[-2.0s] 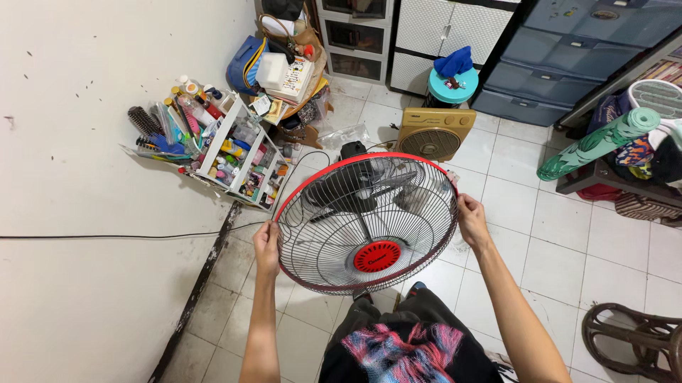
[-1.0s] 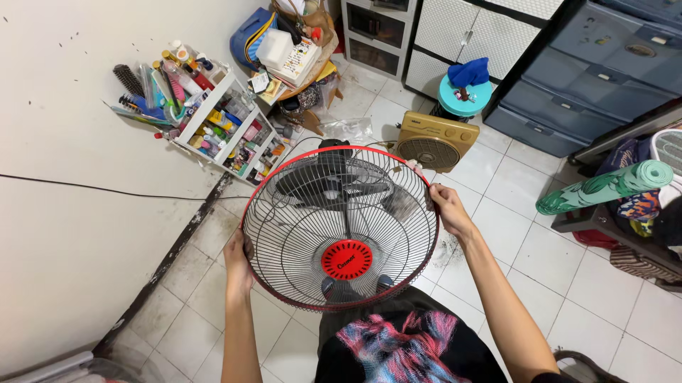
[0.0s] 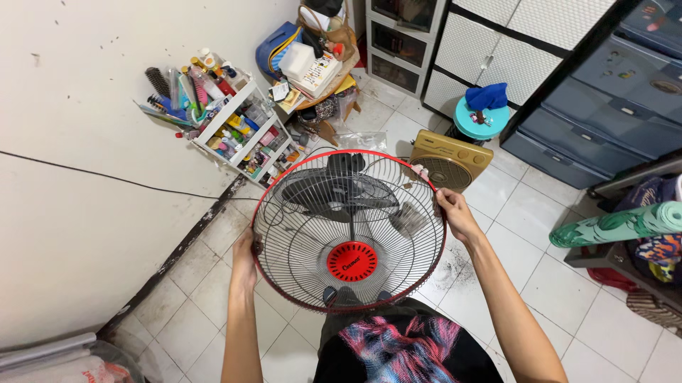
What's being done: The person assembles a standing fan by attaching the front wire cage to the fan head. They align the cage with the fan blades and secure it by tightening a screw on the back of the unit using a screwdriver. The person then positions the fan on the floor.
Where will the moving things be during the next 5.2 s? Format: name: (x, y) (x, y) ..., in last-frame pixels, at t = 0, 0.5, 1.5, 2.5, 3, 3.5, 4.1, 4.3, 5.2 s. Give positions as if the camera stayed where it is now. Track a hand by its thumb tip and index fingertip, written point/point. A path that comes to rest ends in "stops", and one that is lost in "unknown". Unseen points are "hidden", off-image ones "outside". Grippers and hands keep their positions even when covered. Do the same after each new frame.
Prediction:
red-rimmed wire fan cage: (350, 230) (352, 223) (334, 216) (321, 216) (318, 204) (323, 193) (327, 199) (324, 203) (346, 214)
left hand: (248, 230)/(258, 236) (257, 231)/(264, 239) (244, 214)/(254, 211) (283, 219)/(282, 210) (306, 183)/(306, 189) (290, 169)/(298, 175) (300, 185)/(310, 184) (296, 189)/(306, 190) (339, 208)/(346, 202)
right hand: (437, 192)/(434, 202) (442, 195)/(436, 197) (416, 202)/(416, 202) (382, 204)/(384, 201) (395, 164)/(413, 154) (342, 234)/(370, 198) (348, 236)/(375, 207) (347, 239)/(372, 209) (378, 213)/(392, 198)

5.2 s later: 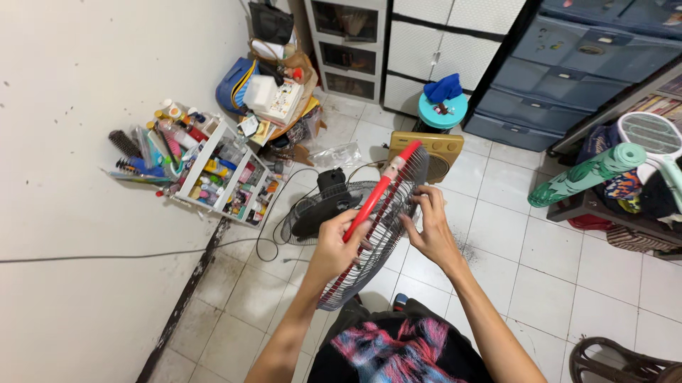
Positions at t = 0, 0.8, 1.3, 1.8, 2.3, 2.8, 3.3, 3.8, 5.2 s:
red-rimmed wire fan cage: (373, 226) (415, 222) (402, 228) (397, 241) (398, 242) (389, 243) (392, 243) (396, 239) (366, 226)
left hand: (369, 222)/(372, 214) (400, 224)/(399, 213) (437, 174)/(421, 159) (422, 178)/(415, 177) (418, 189)/(413, 188) (413, 196)/(401, 193) (405, 198)/(398, 198) (404, 208)/(396, 205) (328, 221)/(322, 225)
right hand: (400, 217)/(412, 200) (438, 220)/(456, 203) (419, 235)/(432, 218) (415, 240)/(429, 221) (414, 250)/(427, 231) (406, 254)/(419, 234) (403, 258)/(416, 237) (402, 261)/(416, 244) (441, 209)/(442, 212)

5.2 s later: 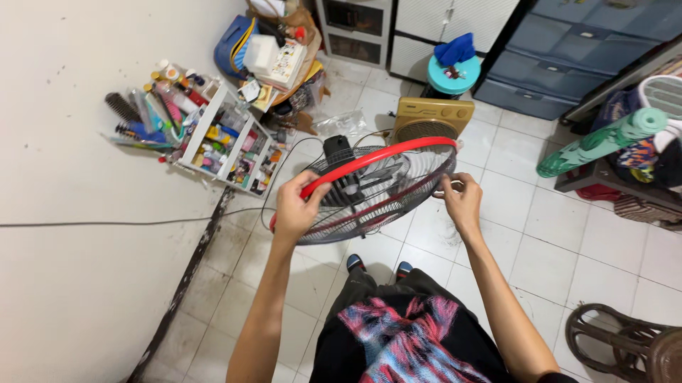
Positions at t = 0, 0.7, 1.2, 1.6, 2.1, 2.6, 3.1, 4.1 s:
red-rimmed wire fan cage: (364, 191) (369, 210) (374, 212) (386, 195) (372, 185) (392, 175) (412, 171) (343, 196)
left hand: (325, 185)/(319, 190) (311, 196)/(306, 200) (306, 213)/(305, 221) (339, 208)/(338, 218) (343, 204)/(339, 216) (359, 218)/(357, 221) (366, 231)/(366, 224) (236, 164)/(238, 153)
right hand: (443, 175)/(444, 179) (461, 170)/(455, 172) (445, 197)/(475, 175) (411, 196)/(434, 176) (410, 170)/(426, 155) (424, 167)/(437, 160) (469, 136)/(473, 121) (452, 136)/(440, 143)

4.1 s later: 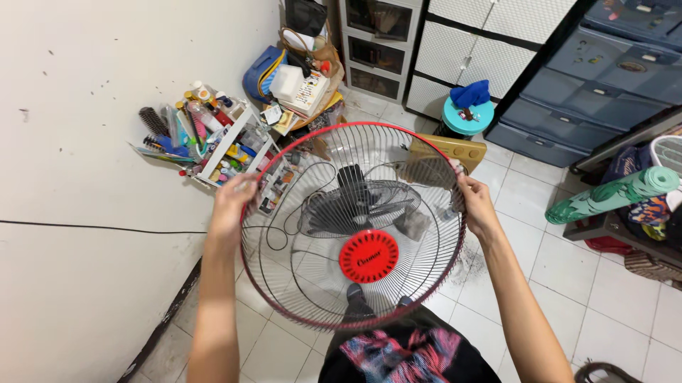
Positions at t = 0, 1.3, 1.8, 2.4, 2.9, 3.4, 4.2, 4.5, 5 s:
red-rimmed wire fan cage: (354, 226) (374, 250) (370, 248) (376, 233) (347, 223) (343, 242) (360, 237) (352, 236) (370, 216)
left hand: (256, 185)/(258, 176) (318, 201)/(301, 171) (311, 187)/(294, 168) (272, 234)/(274, 220) (254, 224)/(241, 194) (275, 191)/(273, 182) (276, 182)/(261, 177) (392, 216)/(365, 185) (389, 210)/(362, 189)
right hand: (461, 177)/(450, 182) (461, 188)/(451, 201) (460, 189)/(448, 198) (481, 187)/(465, 196) (454, 184)/(444, 199) (449, 221)/(434, 231) (466, 212)/(453, 222) (448, 204)/(436, 216) (428, 212)/(426, 216)

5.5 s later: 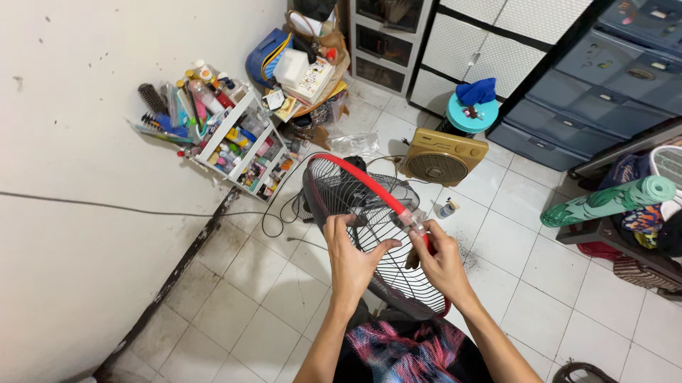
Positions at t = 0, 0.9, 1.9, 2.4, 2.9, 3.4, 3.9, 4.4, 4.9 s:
red-rimmed wire fan cage: (375, 236) (356, 226) (322, 234) (356, 210) (374, 220) (356, 218) (355, 213) stops
left hand: (399, 242)/(355, 220) (398, 247)/(353, 228) (366, 246)/(328, 240) (233, 223)/(221, 202) (287, 204)/(283, 219) (304, 204)/(296, 215) (320, 203)/(308, 208) (328, 196)/(315, 199) (330, 203)/(318, 206)
right hand: (411, 234)/(411, 237) (384, 207)/(386, 213) (366, 220)/(374, 219) (424, 190)/(430, 192) (455, 191)/(459, 192) (423, 197)/(421, 196) (412, 203)/(411, 197) (415, 202)/(415, 196) (416, 208)/(418, 202)

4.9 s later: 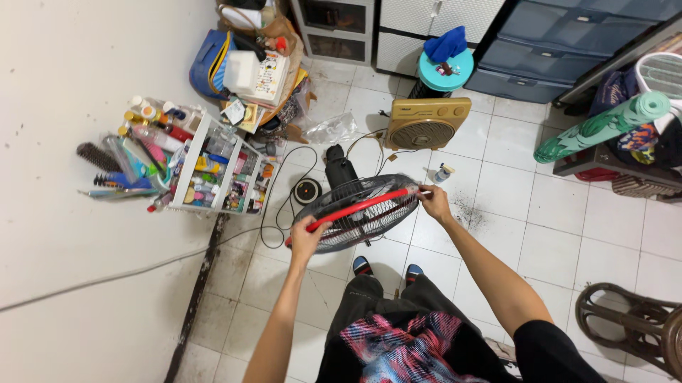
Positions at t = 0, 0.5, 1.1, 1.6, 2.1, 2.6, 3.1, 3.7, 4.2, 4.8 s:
red-rimmed wire fan cage: (354, 219) (400, 243) (495, 205) (480, 164) (455, 186) (471, 174) (478, 177) (398, 258) (364, 244) (359, 235)
small metal screwdriver: hidden hidden hidden hidden (458, 77) (474, 71) (488, 76) (466, 173) (436, 191) (441, 211)
left hand: (330, 223)/(318, 229) (371, 255)/(358, 263) (464, 221)/(455, 237) (468, 191)/(462, 197) (455, 221)/(453, 229) (474, 208)/(472, 214) (468, 219)/(461, 231) (372, 269)/(353, 282) (321, 260)/(308, 270) (316, 240)/(304, 252)
right hand: (419, 194)/(420, 187) (457, 207)/(453, 197) (547, 139)/(542, 136) (497, 80)/(495, 75) (458, 78)/(458, 75) (474, 71)/(471, 71) (493, 83)/(484, 77) (469, 180)/(466, 179) (432, 193)/(431, 196) (439, 205)/(429, 212)

